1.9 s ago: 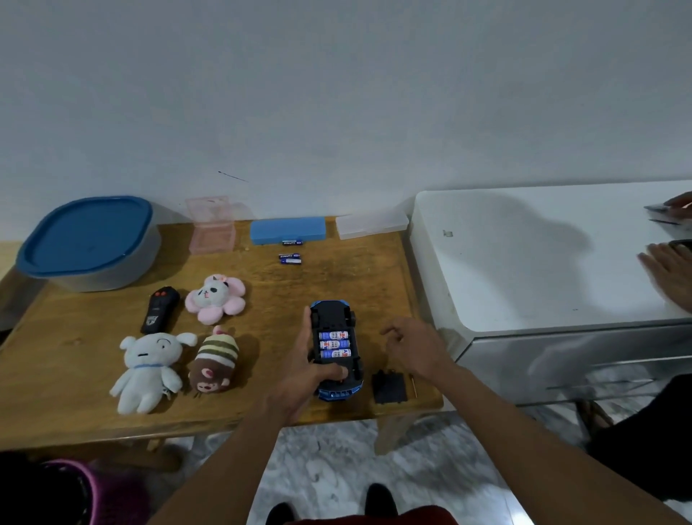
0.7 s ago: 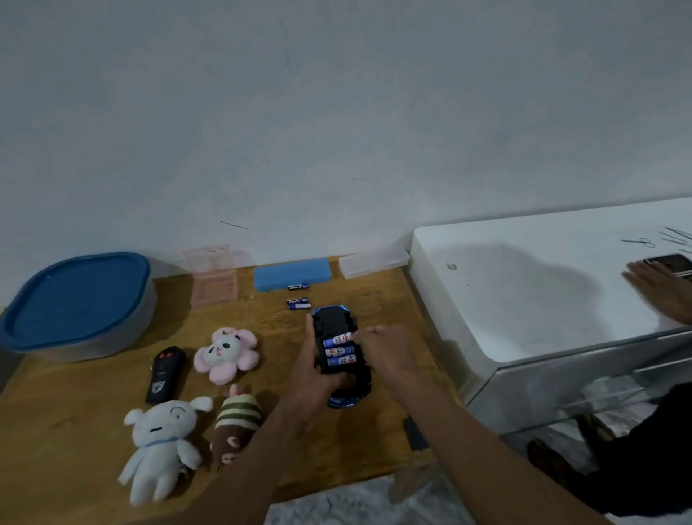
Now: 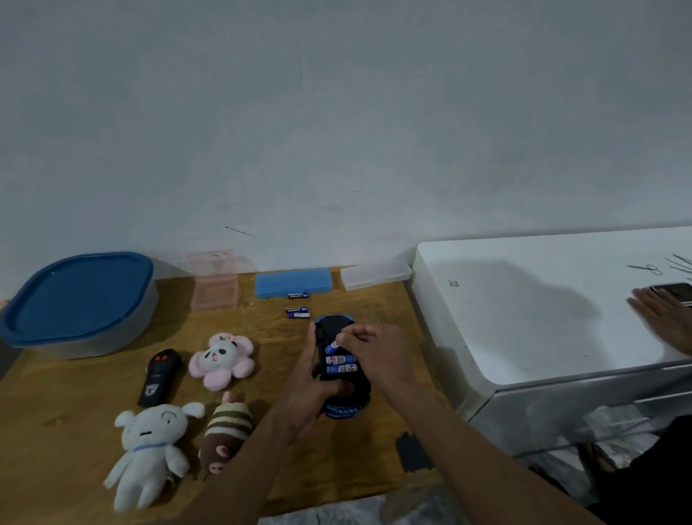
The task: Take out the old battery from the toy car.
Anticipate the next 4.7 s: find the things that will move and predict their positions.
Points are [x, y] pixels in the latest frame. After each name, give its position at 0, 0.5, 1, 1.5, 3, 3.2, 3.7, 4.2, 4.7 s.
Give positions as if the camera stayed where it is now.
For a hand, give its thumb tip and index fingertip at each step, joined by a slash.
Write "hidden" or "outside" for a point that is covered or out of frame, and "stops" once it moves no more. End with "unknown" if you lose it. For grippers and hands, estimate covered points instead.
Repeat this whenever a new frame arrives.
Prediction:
blue and black toy car: [342, 366] [344, 370] [340, 380] [345, 383] [331, 361] [328, 361] [333, 365] [335, 381] [346, 419]
blue, white and red battery: [336, 344] [365, 339] hidden hidden hidden hidden hidden hidden hidden
blue, white and red battery: [341, 359] [341, 359] [334, 372] hidden hidden hidden hidden hidden hidden
blue, white and red battery: [342, 369] [342, 369] [342, 369] [342, 369] [342, 369] [330, 374] [329, 377] [381, 383] [417, 441]
left hand: [353, 393]/[320, 323] [349, 397]/[333, 324] [342, 406]/[326, 329] [347, 409]/[336, 330] [339, 391]/[308, 321] [338, 390]/[301, 322] [346, 395]/[315, 321] [347, 418]/[310, 338] [365, 458]/[323, 380]
right hand: [338, 335]/[340, 331] [351, 344]/[344, 338] [336, 363]/[319, 360] [334, 370]/[316, 362] [350, 360]/[350, 365] [345, 358]/[350, 364] [342, 349]/[343, 350] [366, 339]/[367, 358] [384, 404]/[385, 407]

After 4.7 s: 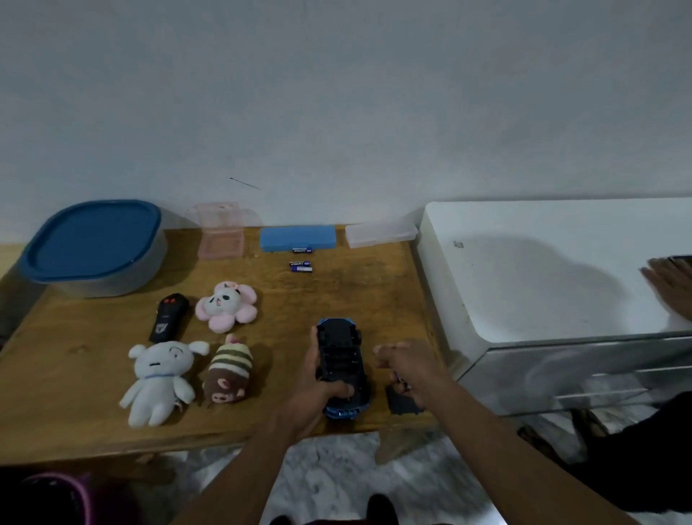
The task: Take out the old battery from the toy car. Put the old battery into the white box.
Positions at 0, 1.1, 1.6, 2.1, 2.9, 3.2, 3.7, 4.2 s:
blue, white and red battery: [398, 381] [435, 372] [437, 336] [427, 251] [412, 236] [413, 238] [412, 242] [411, 246]
left hand: [353, 397]/[319, 328] [361, 391]/[346, 341] [334, 346]/[308, 326] [378, 248]/[371, 234] [374, 238]/[374, 220] [369, 233]/[378, 217] [370, 232]/[378, 219] [374, 210]/[375, 208]
right hand: [375, 352]/[376, 355] [398, 346]/[398, 351] [411, 325]/[410, 332] [415, 254]/[416, 258] [399, 238]/[412, 233] [402, 237]/[411, 239] [404, 240]/[409, 243] [402, 243]/[407, 245]

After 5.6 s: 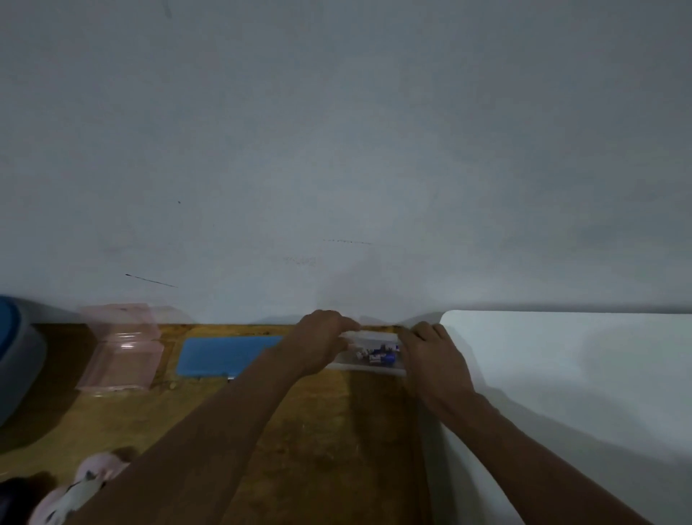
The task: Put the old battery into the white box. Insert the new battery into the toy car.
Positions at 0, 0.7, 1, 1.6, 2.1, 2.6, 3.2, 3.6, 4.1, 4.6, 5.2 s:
blue and black toy car: outside outside outside outside outside outside [214, 504] [205, 454] [194, 385] [192, 396] [211, 395]
left hand: [347, 338]/[358, 321] [325, 362]/[336, 337] [324, 368]/[337, 335] outside outside outside outside outside/[133, 472] [145, 435]/[128, 379] [141, 440]/[125, 379] [156, 440]/[148, 366]
right hand: [390, 365]/[397, 329] [432, 369]/[427, 371] unknown

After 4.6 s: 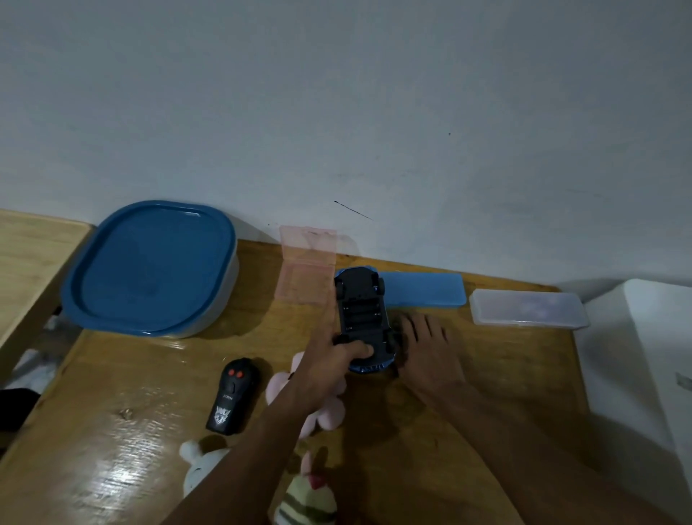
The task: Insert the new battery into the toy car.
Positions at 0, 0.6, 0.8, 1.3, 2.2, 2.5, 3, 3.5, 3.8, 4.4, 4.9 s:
blue and black toy car: [363, 319] [371, 321] [372, 317] [401, 362] [363, 453] [356, 492] [397, 516] [447, 503] [428, 495] [386, 492] [408, 511]
dark blue and silver battery: hidden hidden hidden [482, 437] outside outside outside outside outside outside hidden
dark blue and silver battery: hidden hidden hidden hidden [487, 447] [461, 482] [467, 450] [488, 454] [464, 439] [433, 441] [457, 453]
left hand: [373, 348]/[366, 295] [374, 350]/[359, 287] [379, 348]/[365, 285] [412, 406]/[376, 314] [362, 491]/[348, 388] [352, 522]/[359, 424] outside/[408, 440] outside/[435, 424] outside/[409, 422] outside/[372, 415] outside/[409, 458]
right hand: [396, 345]/[403, 325] [393, 346]/[399, 320] [399, 339]/[403, 327] [459, 353]/[451, 387] [455, 437]/[445, 453] [419, 475]/[429, 460] [428, 453]/[439, 442] [470, 458]/[472, 463] [452, 451]/[462, 440] [401, 445]/[409, 466] [458, 484]/[445, 471]

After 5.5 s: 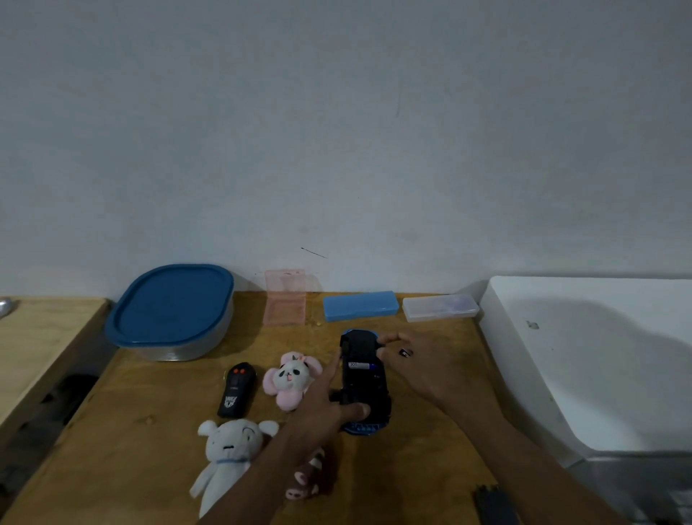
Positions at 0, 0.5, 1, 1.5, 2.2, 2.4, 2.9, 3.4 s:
blue and black toy car: [363, 381] [361, 382] [353, 378] [353, 372] [358, 366] [358, 360] [351, 354] [346, 353]
dark blue and silver battery: [369, 365] [367, 363] hidden hidden [344, 348] stops
dark blue and silver battery: [405, 353] [386, 358] [368, 367] [361, 370] [374, 337] [375, 341] [379, 338] [350, 352]
left hand: [370, 411]/[352, 344] [369, 412]/[345, 343] [358, 409]/[340, 344] [359, 400]/[342, 339] [362, 397]/[348, 331] [363, 392]/[348, 326] [356, 386]/[332, 324] [351, 383]/[324, 320]
right hand: [380, 347]/[378, 340] [363, 369]/[371, 349] [348, 361]/[341, 353] [345, 367]/[339, 358] [373, 337]/[357, 338] [375, 327]/[367, 319] [370, 337]/[366, 336] [363, 343]/[363, 332]

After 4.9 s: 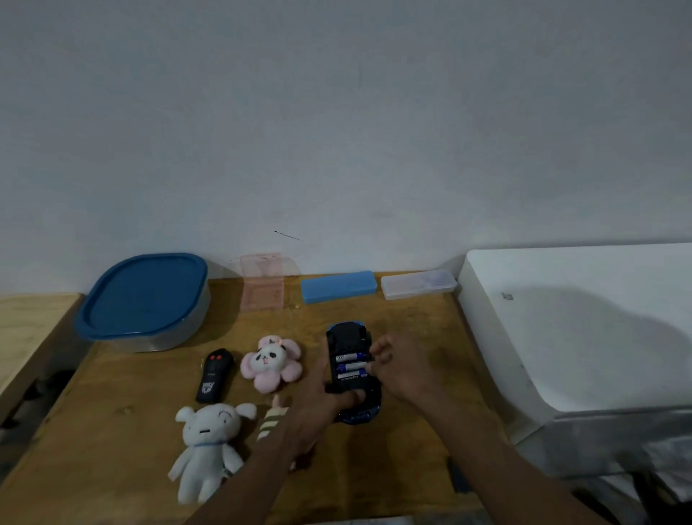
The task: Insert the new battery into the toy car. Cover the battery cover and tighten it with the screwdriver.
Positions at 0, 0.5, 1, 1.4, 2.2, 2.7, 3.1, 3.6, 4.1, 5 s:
blue and black toy car: [353, 371] [390, 412] [407, 441] [413, 455] [404, 457] [391, 450] [371, 423] [339, 411] [332, 419] [337, 420]
black battery cover: [458, 475] [458, 475] [458, 475] [468, 469] [461, 468] [454, 442] [378, 425] [329, 417] [323, 425] [330, 428]
left hand: [367, 396]/[352, 341] [405, 445]/[379, 371] [421, 475]/[393, 397] [431, 490]/[394, 409] [419, 495]/[378, 414] [402, 490]/[368, 405] [377, 460]/[370, 378] [341, 447]/[325, 364] [337, 454]/[317, 371] [341, 455]/[320, 373]
right hand: [369, 364]/[372, 351] [431, 397]/[428, 397] [473, 477]/[477, 446] [457, 467]/[467, 440] [468, 453]/[468, 450] [462, 417]/[461, 416] [400, 399]/[398, 398] [361, 393]/[357, 391] [354, 402]/[351, 400] [349, 399]/[350, 401]

